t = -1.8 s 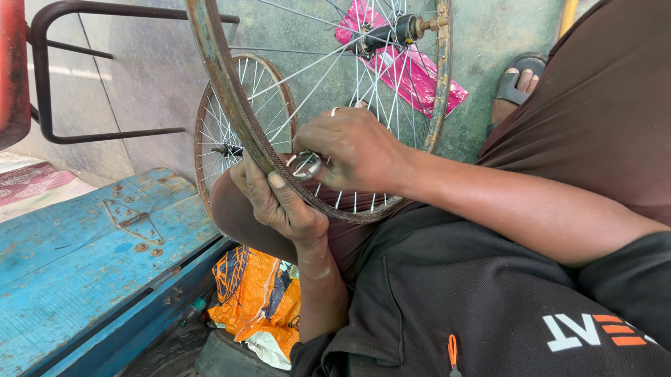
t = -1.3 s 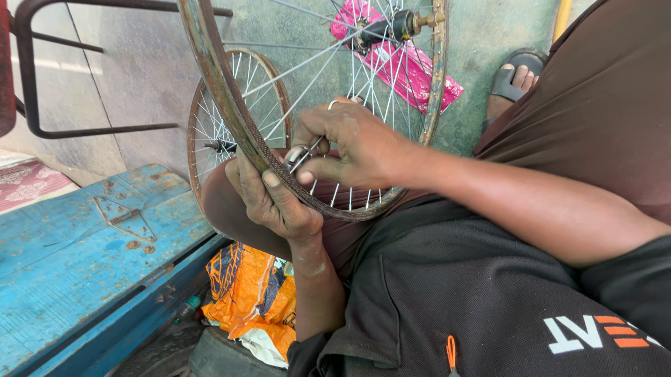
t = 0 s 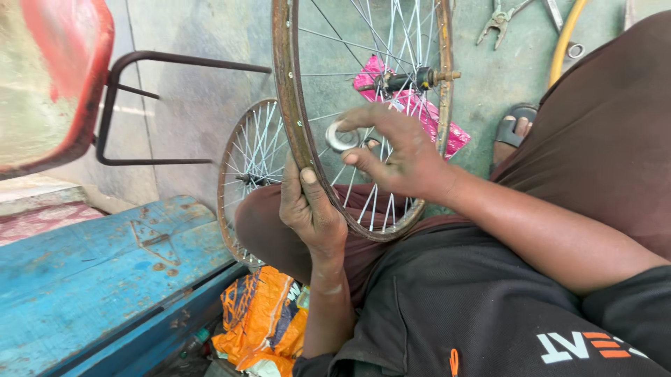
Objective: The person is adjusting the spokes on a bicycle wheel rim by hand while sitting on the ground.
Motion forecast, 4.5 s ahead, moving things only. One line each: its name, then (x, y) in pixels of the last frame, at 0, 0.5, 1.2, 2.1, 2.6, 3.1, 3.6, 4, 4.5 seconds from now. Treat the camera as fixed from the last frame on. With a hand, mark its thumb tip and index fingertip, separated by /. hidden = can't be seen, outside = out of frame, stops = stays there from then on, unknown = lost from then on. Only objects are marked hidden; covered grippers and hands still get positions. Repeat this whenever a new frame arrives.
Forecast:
rusty spoked bicycle wheel: (388, 84) (382, 84) (344, 86) (338, 112) (327, 108) (304, 79) (294, 83) (301, 86) (289, 94)
round metal spoke wrench: (343, 136) (322, 156) (312, 152) (321, 158) (329, 112) (336, 63) (329, 92) (344, 95) (331, 88)
left hand: (307, 174)/(301, 146) (304, 181)/(295, 149) (286, 177)/(273, 147) (301, 187)/(285, 150) (293, 160)/(269, 121) (275, 103)/(261, 62) (269, 107)/(256, 67) (276, 107)/(260, 69) (264, 110)/(249, 73)
right hand: (344, 157)/(346, 127) (325, 155)/(316, 148) (311, 164)/(320, 143) (319, 174)/(299, 156) (317, 137)/(319, 119) (322, 81)/(326, 69) (327, 117)/(337, 85) (334, 111)/(340, 86) (335, 108)/(336, 76)

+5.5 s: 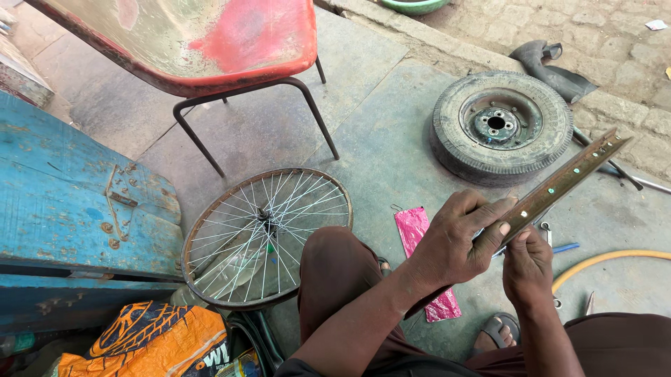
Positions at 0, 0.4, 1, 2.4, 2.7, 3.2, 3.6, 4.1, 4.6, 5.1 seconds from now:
rusty spoked bicycle wheel: (519, 218) (519, 219) (517, 223) (508, 230) (516, 223) (521, 224) (511, 224) (531, 221) stops
round metal spoke wrench: hidden hidden hidden (535, 230) (502, 244) (483, 235) (468, 227) (473, 227) (478, 226) (468, 229)
left hand: (505, 227)/(512, 201) (501, 224)/(507, 197) (498, 223)/(503, 195) (492, 225)/(487, 226) (492, 220)/(495, 200) (486, 222)/(491, 205) (469, 214)/(471, 198) (490, 221)/(491, 204) (475, 214)/(477, 197) (478, 216)/(478, 202)
right hand: (523, 238)/(501, 231) (503, 248)/(509, 238) (511, 235)/(492, 227) (521, 236)/(546, 218) (484, 239)/(495, 218) (488, 231)/(461, 228) (473, 240)/(469, 231) (506, 221)/(503, 217) (469, 239)/(480, 222) (479, 229)/(458, 228)

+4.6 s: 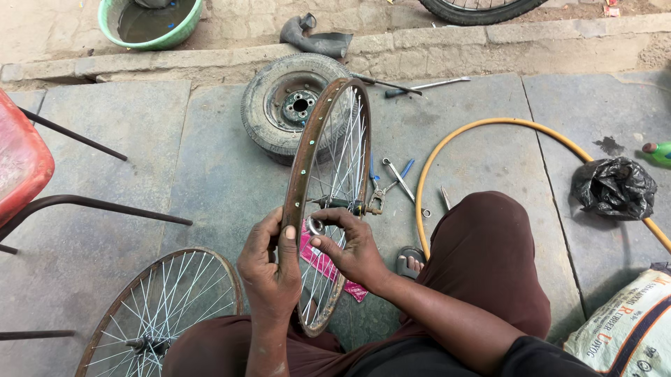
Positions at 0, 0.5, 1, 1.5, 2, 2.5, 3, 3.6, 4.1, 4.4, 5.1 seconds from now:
rusty spoked bicycle wheel: (333, 206) (336, 204) (335, 201) (344, 198) (342, 201) (337, 202) (343, 200) (336, 200) (338, 201) (344, 197) (330, 204)
round metal spoke wrench: (315, 225) (307, 235) (310, 222) (336, 207) (317, 233) (312, 236) (311, 235) (311, 235) (310, 237) stops
left hand: (291, 229)/(286, 211) (293, 230)/(289, 215) (296, 220)/(294, 207) (319, 226)/(316, 210) (304, 230)/(304, 209) (293, 231)/(287, 208) (305, 231)/(301, 215) (295, 227)/(294, 213) (309, 231)/(303, 214) (313, 238)/(318, 222) (291, 234)/(290, 211)
right hand: (313, 242)/(316, 219) (312, 231)/(301, 237) (304, 249)/(314, 240) (331, 217)/(341, 198) (323, 235)/(319, 220) (318, 237)/(298, 228) (324, 227)/(302, 230) (315, 235)/(312, 235) (318, 243)/(320, 213) (320, 230)/(322, 197) (308, 253)/(298, 228)

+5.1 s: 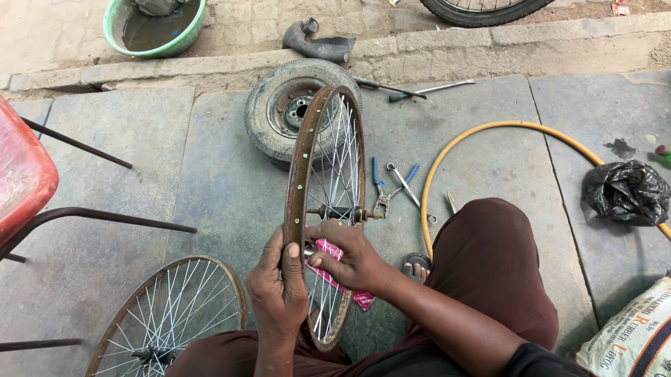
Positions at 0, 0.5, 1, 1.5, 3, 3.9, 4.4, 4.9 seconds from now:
rusty spoked bicycle wheel: (331, 214) (338, 211) (357, 184) (343, 204) (345, 208) (336, 218) (344, 220) (326, 225)
round metal spoke wrench: (310, 250) (316, 249) (340, 202) (324, 234) (318, 235) (315, 239) (307, 239) (298, 248)
left hand: (292, 246)/(291, 221) (297, 245)/(294, 223) (329, 235)/(323, 213) (296, 239)/(297, 214) (300, 240)/(295, 220) (285, 245)/(286, 218) (290, 249)/(289, 222) (278, 248)/(276, 224)
right hand: (309, 263)/(299, 238) (314, 266)/(311, 242) (340, 212)/(346, 191) (331, 233)/(327, 219) (306, 244)/(310, 231) (317, 238)/(314, 227) (316, 229)/(301, 245) (309, 246)/(287, 242)

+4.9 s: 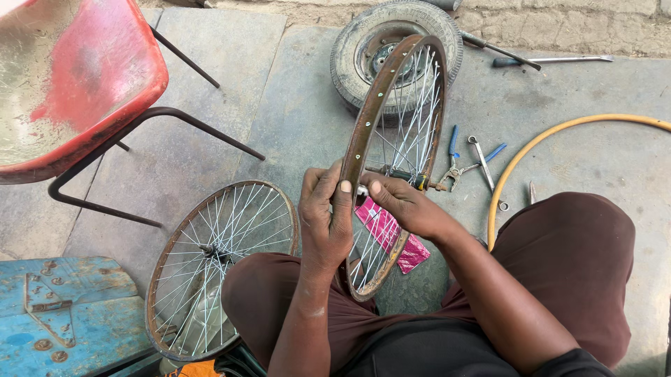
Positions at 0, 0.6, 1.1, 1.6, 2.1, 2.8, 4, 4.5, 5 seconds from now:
rusty spoked bicycle wheel: (396, 172) (404, 159) (408, 158) (420, 156) (408, 164) (408, 166) (415, 161) (416, 158) (425, 156)
round metal spoke wrench: (362, 191) (400, 161) (394, 168) (384, 185) (379, 189) (374, 193) (379, 192) (389, 183) (399, 174)
left hand: (345, 183)/(347, 160) (376, 169)/(370, 139) (371, 173)/(375, 156) (372, 173)/(371, 150) (368, 179)/(369, 157) (361, 184)/(362, 162) (368, 180)/(368, 159) (366, 176)/(365, 156) (380, 193)/(381, 166)
right hand: (373, 190)/(353, 183) (385, 178)/(392, 166) (402, 174)/(399, 159) (389, 188)/(376, 171) (388, 182)/(365, 185) (385, 195)/(369, 188) (380, 191)/(360, 197) (372, 203)/(370, 176) (402, 182)/(390, 177)

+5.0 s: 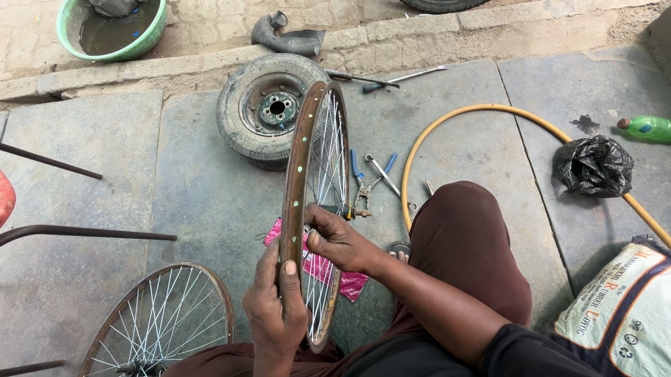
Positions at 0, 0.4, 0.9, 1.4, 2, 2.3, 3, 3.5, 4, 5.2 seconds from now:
rusty spoked bicycle wheel: (320, 213) (306, 221) (307, 219) (304, 223) (306, 232) (300, 236) (300, 230) (295, 235) (289, 242) (305, 224)
round metal spoke wrench: (303, 234) (308, 225) (287, 257) (286, 256) hidden hidden hidden (323, 205) hidden hidden
left hand: (286, 263)/(282, 234) (271, 255)/(268, 229) (267, 255)/(264, 228) (262, 255)/(259, 227) (271, 252)/(265, 229) (269, 253)/(266, 230) (287, 267)/(284, 237) (278, 262)/(275, 242) (280, 263)/(268, 235) (294, 267)/(286, 240)
right hand: (307, 242)/(296, 238) (317, 236)/(312, 229) (290, 260)/(278, 248) (281, 282)/(287, 256) (299, 254)/(277, 255) (291, 271)/(284, 251) (314, 221)/(305, 219) (332, 213)/(332, 211) (307, 255)/(304, 229) (318, 236)/(312, 214)

